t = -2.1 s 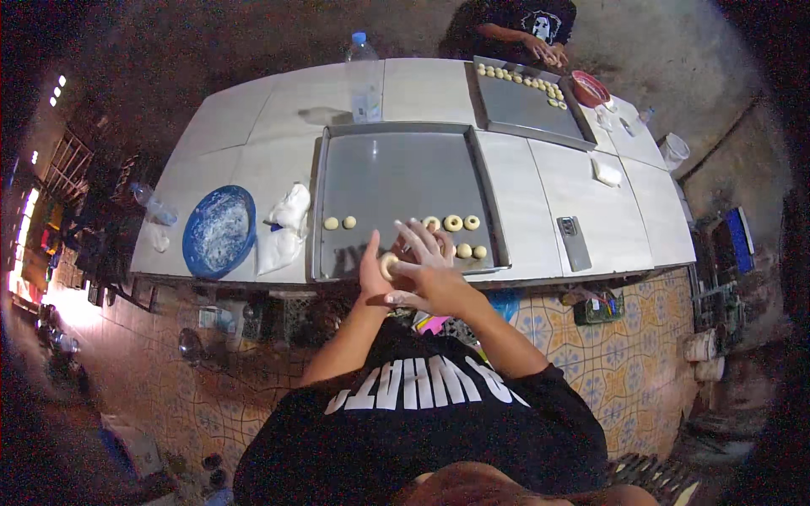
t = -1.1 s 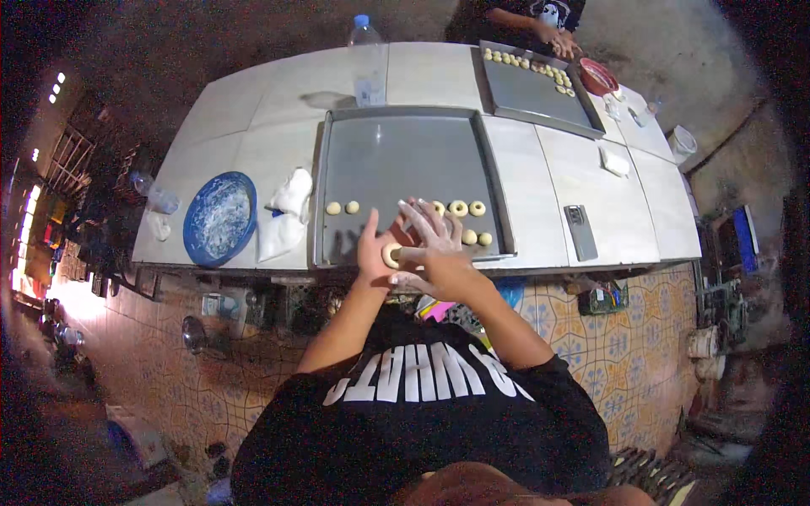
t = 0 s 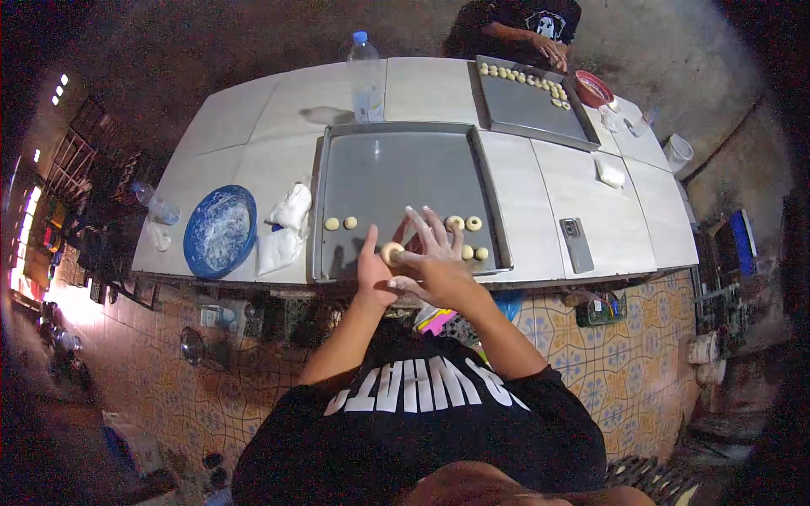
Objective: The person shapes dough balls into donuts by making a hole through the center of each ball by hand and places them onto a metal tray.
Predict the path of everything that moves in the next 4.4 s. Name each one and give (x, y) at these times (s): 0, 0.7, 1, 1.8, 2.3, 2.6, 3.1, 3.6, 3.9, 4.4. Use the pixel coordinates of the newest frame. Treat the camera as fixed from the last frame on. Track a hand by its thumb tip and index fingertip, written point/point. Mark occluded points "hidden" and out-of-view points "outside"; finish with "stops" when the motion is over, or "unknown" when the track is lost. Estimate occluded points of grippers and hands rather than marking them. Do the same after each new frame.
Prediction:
left hand: (371, 224)/(412, 220) (371, 221)/(415, 218) (371, 220)/(412, 216) (367, 221)/(401, 215) (368, 221)/(407, 218) (371, 220)/(410, 218) (368, 218)/(410, 215) (374, 226)/(403, 233) (381, 225)/(406, 238) (381, 225)/(412, 237)
right hand: (390, 290)/(401, 269) (392, 288)/(399, 262) (397, 285)/(401, 258) (387, 287)/(392, 258) (388, 282)/(396, 256) (392, 283)/(398, 254) (392, 281)/(397, 253) (404, 275)/(403, 253) (401, 276)/(400, 254) (395, 284)/(401, 265)

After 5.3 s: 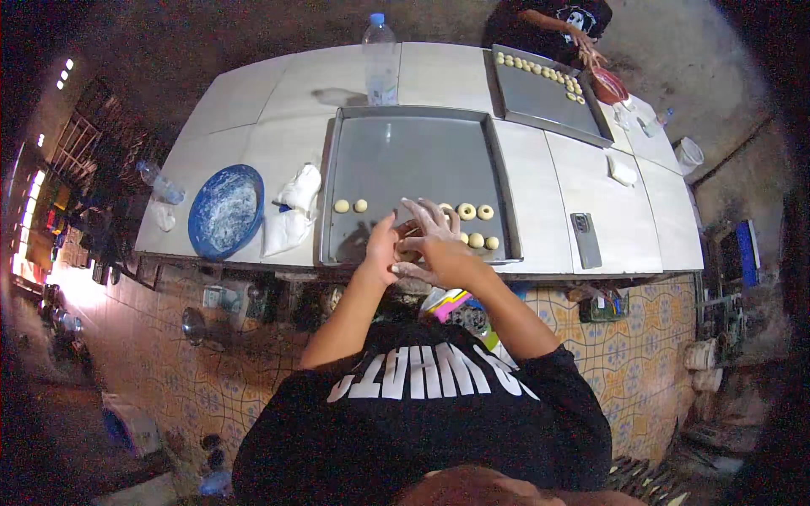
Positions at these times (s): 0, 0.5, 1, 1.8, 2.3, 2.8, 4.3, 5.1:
pale dough ring: (399, 250) (407, 254) (399, 249) (403, 252) (403, 242) (406, 231) (396, 241) (401, 238)
left hand: (393, 210)/(421, 221) (400, 209)/(429, 217) (384, 211)/(413, 216) (393, 212)/(421, 220) (394, 210)/(420, 219) (394, 206)/(426, 214) (378, 192)/(416, 192) (377, 193)/(415, 195)
right hand: (401, 271)/(407, 250) (404, 275)/(412, 255) (393, 280)/(402, 254) (394, 276)/(404, 259) (395, 266)/(407, 250) (394, 267)/(407, 247) (400, 260)/(404, 237) (407, 263)/(406, 222)

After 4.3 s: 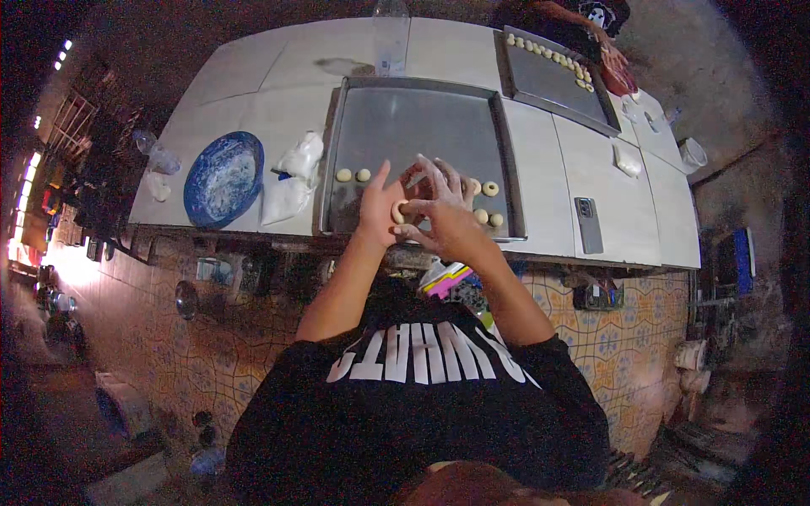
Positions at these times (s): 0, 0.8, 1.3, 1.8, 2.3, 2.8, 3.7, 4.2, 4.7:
left hand: (384, 161)/(423, 163) (383, 161)/(423, 166) (384, 162)/(427, 165) (393, 165)/(433, 172) (394, 165)/(434, 172) (371, 165)/(412, 159) (359, 165)/(395, 157) (383, 169)/(408, 180) (420, 187)/(418, 190)
right hand: (404, 231)/(409, 207) (411, 234)/(413, 192) (413, 229)/(401, 199) (414, 232)/(402, 200) (408, 230)/(406, 196) (404, 224)/(409, 193) (398, 221)/(400, 186) (425, 217)/(420, 187) (465, 214)/(469, 193)

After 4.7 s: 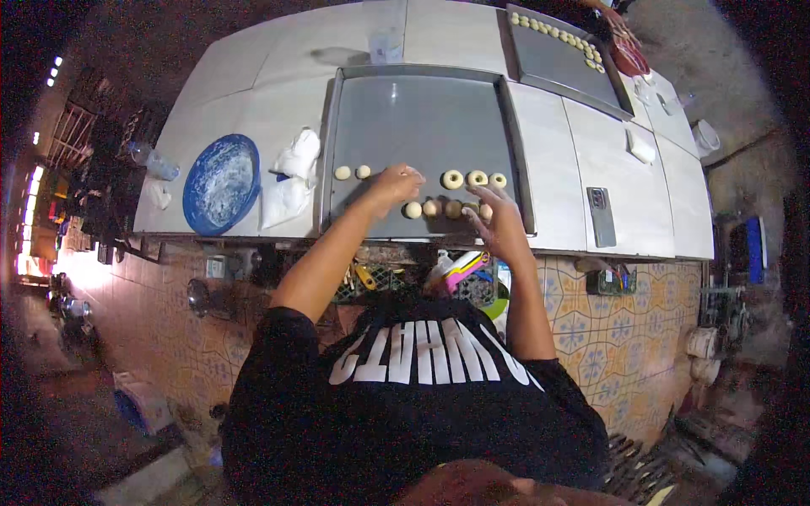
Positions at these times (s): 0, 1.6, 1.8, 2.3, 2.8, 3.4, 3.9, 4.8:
left hand: (421, 180)/(419, 183) (433, 187)/(423, 177) (430, 185)/(423, 175) (421, 191)/(415, 167) (415, 195)/(417, 166) (412, 190)/(415, 160) (408, 187)/(413, 161) (417, 194)/(418, 172)
right hand: (468, 210)/(472, 187) (472, 211)/(476, 194) (468, 209)/(470, 191) (441, 192)/(432, 175) (428, 194)/(418, 175) (436, 196)/(424, 184) (447, 193)/(426, 174) (435, 188)/(425, 173)

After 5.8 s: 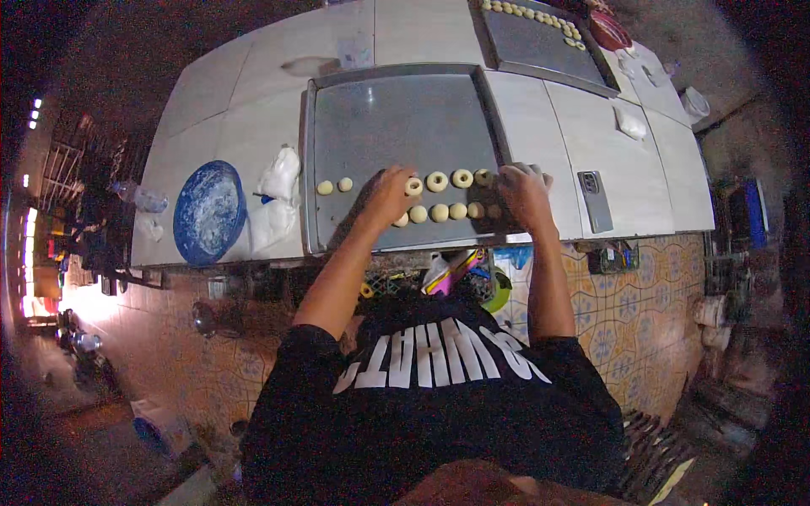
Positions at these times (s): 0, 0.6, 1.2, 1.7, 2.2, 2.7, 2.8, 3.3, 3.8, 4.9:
left hand: (420, 200)/(414, 174) (448, 193)/(442, 166) (455, 192)/(454, 166) (478, 194)/(482, 165) (490, 192)/(495, 170) (481, 191)/(483, 164) (471, 191)/(473, 162) (458, 189)/(463, 171) (463, 188)/(470, 172) (471, 189)/(473, 171)
right hand: (505, 188)/(502, 169) (481, 181)/(485, 170) (486, 183)/(485, 172) (504, 186)/(506, 164) (505, 201)/(513, 182) (506, 200)/(512, 182) (505, 200)/(511, 182) stops

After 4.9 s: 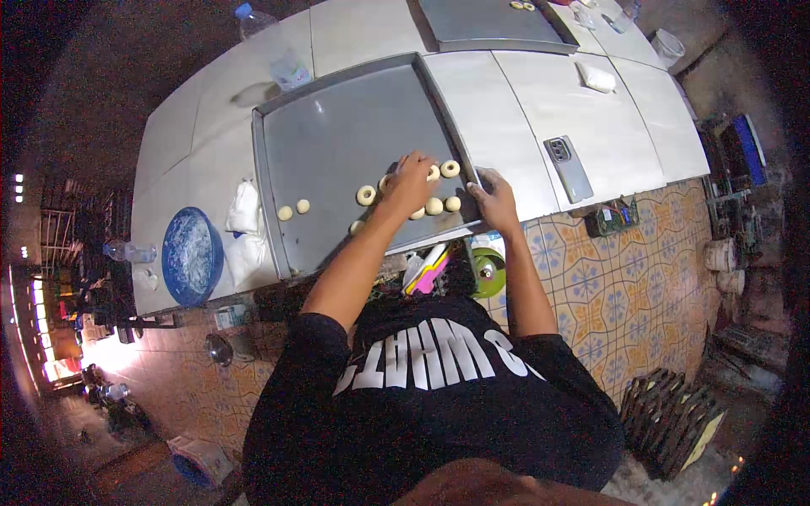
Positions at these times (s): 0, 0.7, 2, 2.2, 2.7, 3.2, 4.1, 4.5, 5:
pale dough ring: (366, 195) (366, 195) (366, 195) (366, 195) (370, 192) (371, 195) (380, 188) stops
pale dough ring: (386, 185) (397, 185) (413, 178) stops
left hand: (436, 183)/(435, 164) (394, 197)/(402, 175) (416, 187)/(418, 168) (416, 188)/(417, 165) (373, 199)/(366, 172) (375, 203)/(377, 183) (385, 196)/(388, 175) (391, 193)/(391, 176) (390, 190)/(391, 179)
right hand: (470, 187)/(472, 172) (474, 186)/(474, 173) (475, 188)/(476, 171) (474, 186)/(474, 172) (434, 186)/(427, 158) (414, 191)/(403, 172) (456, 186)/(455, 165) (456, 191)/(458, 168) (452, 189)/(451, 169)

